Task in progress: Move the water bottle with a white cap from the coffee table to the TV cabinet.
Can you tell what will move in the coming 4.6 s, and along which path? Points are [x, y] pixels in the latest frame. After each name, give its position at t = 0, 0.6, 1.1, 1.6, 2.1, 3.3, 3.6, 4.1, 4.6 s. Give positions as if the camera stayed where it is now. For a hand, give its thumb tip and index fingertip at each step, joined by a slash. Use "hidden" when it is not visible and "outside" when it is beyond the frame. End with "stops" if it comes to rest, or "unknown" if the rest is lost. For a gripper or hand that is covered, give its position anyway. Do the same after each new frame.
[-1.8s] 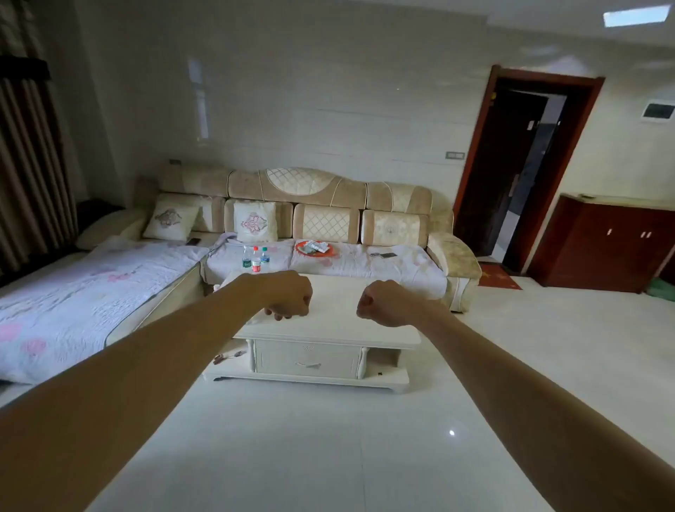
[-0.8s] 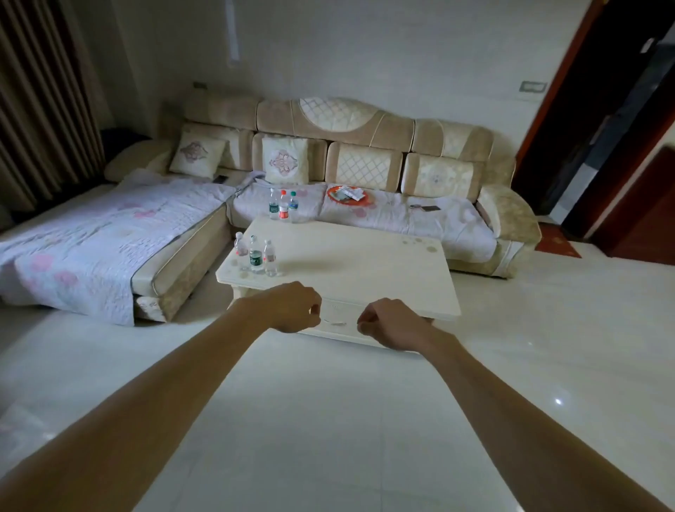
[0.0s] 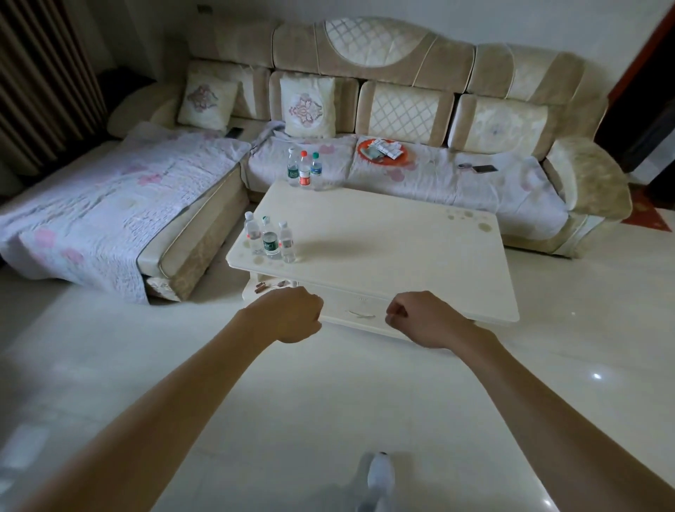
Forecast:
clear water bottle with white cap and red-white label: [287, 243] [287, 243] [287, 243] [287, 243] [287, 243] [267, 192] [247, 177] [221, 177] [184, 227]
left hand: [318, 320]/[308, 318] [319, 253]/[311, 256] [275, 203]/[272, 208] [258, 197]/[254, 204] [254, 210]/[254, 218] [243, 202]/[248, 204] [235, 186]/[239, 186] [222, 200]/[224, 201] [204, 259]/[202, 254]
right hand: [387, 314]/[390, 317] [369, 242]/[372, 247] [302, 201]/[304, 202] [292, 201]/[293, 202] [288, 215]/[287, 214] [259, 187]/[267, 181] [244, 170]/[246, 165] [222, 171]/[213, 161] [188, 217]/[164, 211]

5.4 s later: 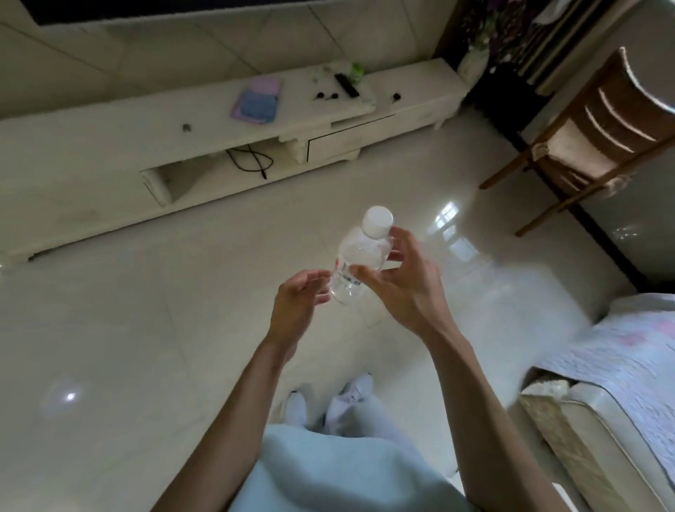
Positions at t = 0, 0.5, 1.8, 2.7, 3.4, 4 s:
clear water bottle with white cap and red-white label: [360, 257] [259, 176] outside outside outside outside
left hand: [328, 277]/[333, 276] [238, 218]/[245, 215] outside outside outside outside
right hand: [349, 269]/[381, 228] [248, 180]/[265, 142] outside outside outside outside

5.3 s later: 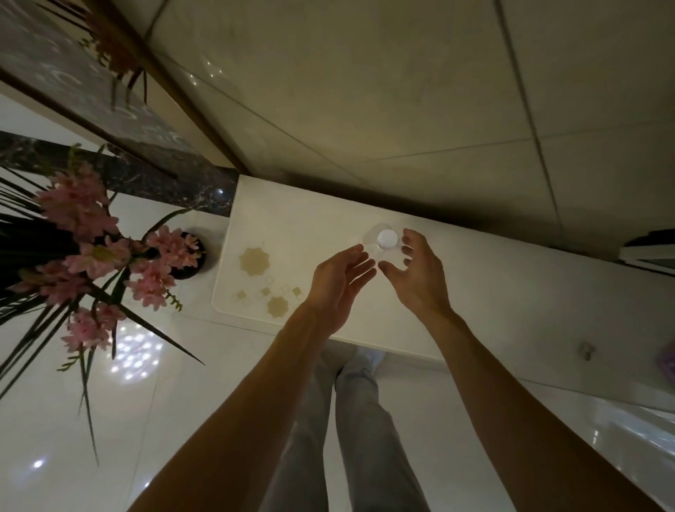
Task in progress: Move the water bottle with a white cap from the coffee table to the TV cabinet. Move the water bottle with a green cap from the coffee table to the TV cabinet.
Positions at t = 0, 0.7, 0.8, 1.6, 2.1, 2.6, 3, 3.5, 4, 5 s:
left hand: [359, 253]/[368, 249] [582, 244]/[531, 249] outside/[660, 247] unknown
right hand: [375, 262]/[400, 233] outside outside outside unknown

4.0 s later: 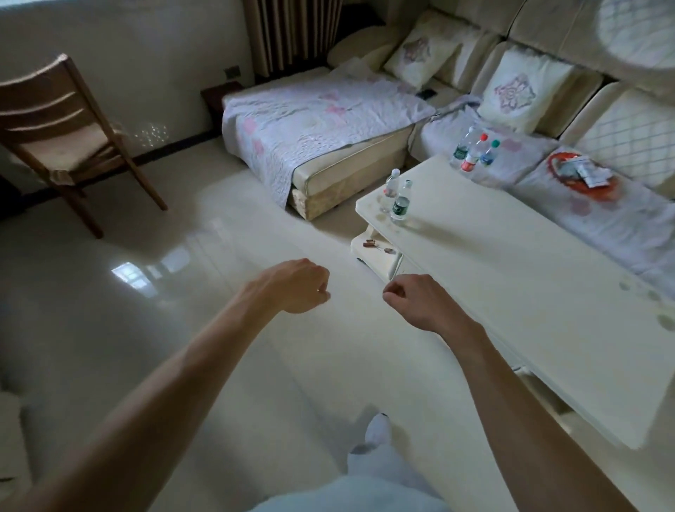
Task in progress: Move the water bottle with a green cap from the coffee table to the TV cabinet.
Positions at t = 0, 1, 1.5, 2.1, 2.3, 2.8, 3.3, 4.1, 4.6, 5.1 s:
water bottle with green-and-white cap and green label: [401, 203] [401, 203] [401, 203] [401, 203] [401, 203] [403, 205] [404, 211] [394, 134] [334, 124] [289, 194]
left hand: [330, 292]/[321, 292] [391, 158]/[385, 164] [373, 151]/[368, 158] [376, 146]/[372, 154] [383, 145]/[381, 152] [392, 156]/[391, 162] [376, 163]/[376, 168] [378, 134]/[379, 138] [330, 143]/[332, 140] [300, 212]/[305, 209]
right hand: [386, 295]/[384, 300] [422, 165]/[421, 173] [405, 158]/[405, 164] [412, 160]/[413, 167] [414, 164]/[417, 167] [400, 191]/[411, 189] [398, 193]/[410, 194] [394, 111]/[398, 107] [341, 99]/[336, 96] [304, 171]/[284, 164]

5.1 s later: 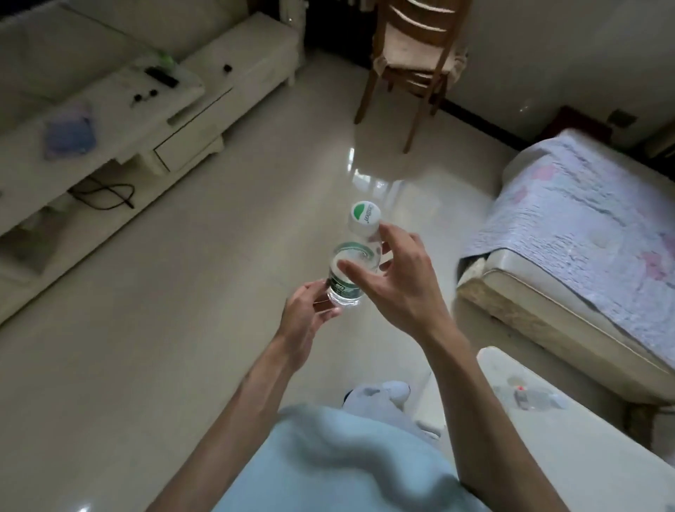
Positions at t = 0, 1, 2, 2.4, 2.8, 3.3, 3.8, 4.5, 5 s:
water bottle with green-and-white cap and green label: [353, 257] outside outside outside outside outside outside outside outside
left hand: [329, 281]/[338, 285] outside outside outside outside outside outside outside outside
right hand: [340, 263]/[366, 230] outside outside outside outside outside outside outside outside

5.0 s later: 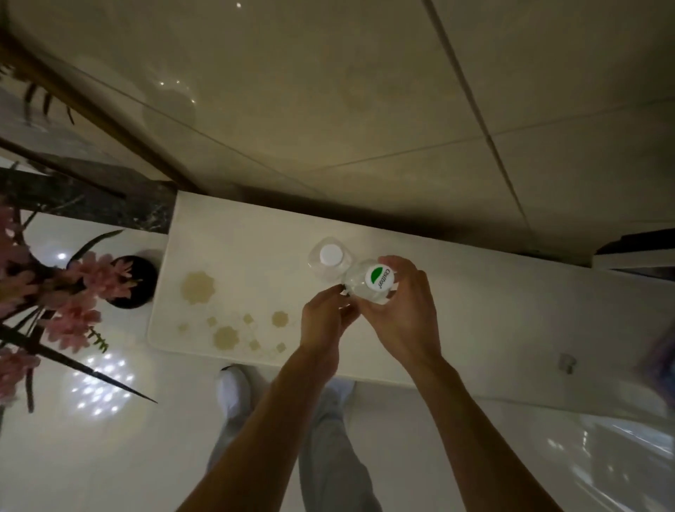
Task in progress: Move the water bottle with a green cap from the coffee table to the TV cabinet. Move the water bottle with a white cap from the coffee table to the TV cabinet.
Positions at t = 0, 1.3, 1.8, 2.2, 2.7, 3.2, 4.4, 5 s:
water bottle with green-and-white cap and green label: [368, 282] [370, 267] [370, 267] [370, 267] [370, 267] hidden hidden hidden
left hand: [352, 302]/[363, 291] outside unknown
right hand: [351, 294]/[381, 263] outside unknown

